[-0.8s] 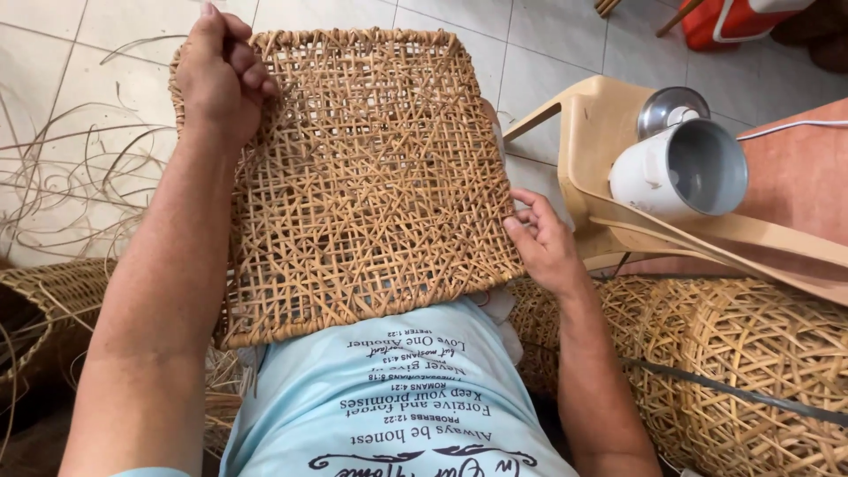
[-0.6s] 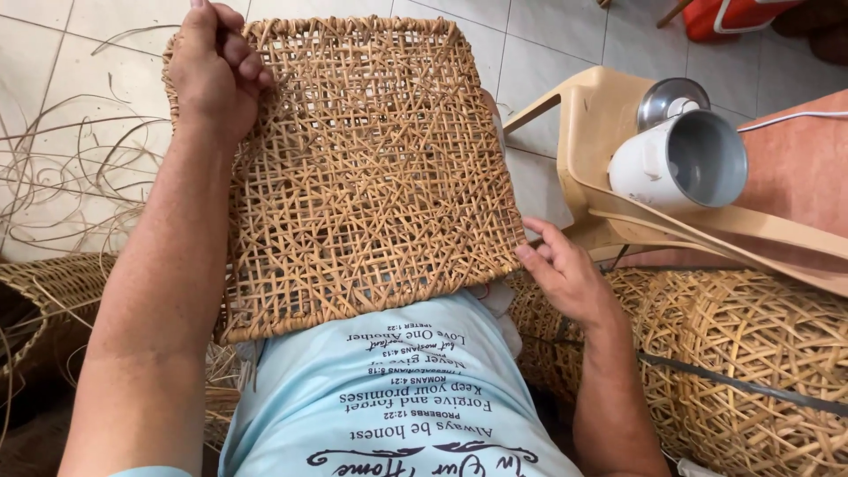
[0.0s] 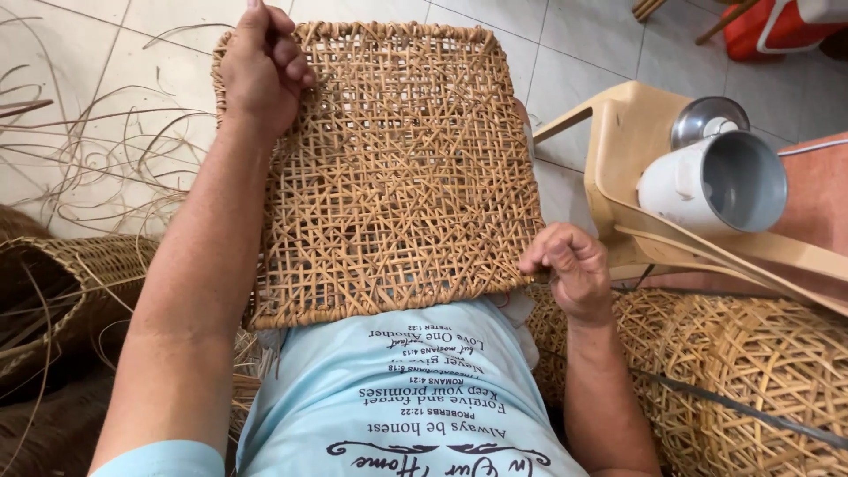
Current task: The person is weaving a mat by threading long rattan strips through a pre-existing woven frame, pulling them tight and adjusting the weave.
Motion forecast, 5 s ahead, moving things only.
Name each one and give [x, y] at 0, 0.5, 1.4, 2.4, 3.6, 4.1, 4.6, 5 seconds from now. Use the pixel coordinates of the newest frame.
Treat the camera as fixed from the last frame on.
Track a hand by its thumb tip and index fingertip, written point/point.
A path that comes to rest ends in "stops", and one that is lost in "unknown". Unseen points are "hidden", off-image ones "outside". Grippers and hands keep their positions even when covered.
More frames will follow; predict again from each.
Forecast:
square woven rattan panel: [388, 175] [387, 172] [396, 167] [380, 170] [375, 167] stops
long thin rattan strip: hidden [431, 195] [433, 176] [410, 161] [369, 126] [381, 135] [348, 111] [379, 135]
left hand: [258, 7]/[286, 30] [269, 12]/[294, 32] [267, 8]/[266, 24] [319, 45]/[306, 56] [325, 78]/[316, 75] [333, 81]/[324, 77] [325, 78]/[316, 77] [327, 68]/[309, 62]
right hand: [557, 248]/[551, 265] [589, 228]/[581, 264] [543, 226]/[537, 238] [515, 223]/[505, 207] [358, 117]/[364, 116] [377, 132]/[377, 131] [343, 106]/[346, 105] [439, 172]/[430, 153]

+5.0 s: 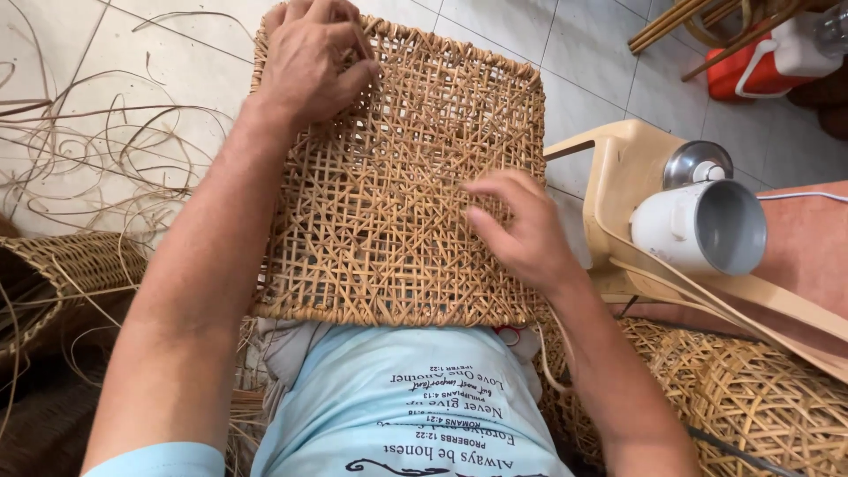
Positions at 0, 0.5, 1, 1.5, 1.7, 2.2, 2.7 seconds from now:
long thin rattan strip: [417, 146] [415, 159] [411, 155] [404, 161] [409, 155] [403, 153] hidden
red-handled scissors: [507, 335] [505, 334] [502, 333] [499, 332] [508, 342] [533, 276] [440, 116]
left hand: [384, 68]/[367, 56] [390, 43]/[380, 36] [387, 39]/[373, 40] [383, 52]/[372, 54] [385, 58]/[372, 53] [375, 56]/[360, 54] [381, 86]/[369, 78]
right hand: [473, 209]/[468, 187] [524, 335]/[546, 308] [497, 327]/[506, 349] [503, 342]/[504, 327] [518, 355]/[506, 335] [529, 304]/[524, 306] [451, 151]/[444, 142]

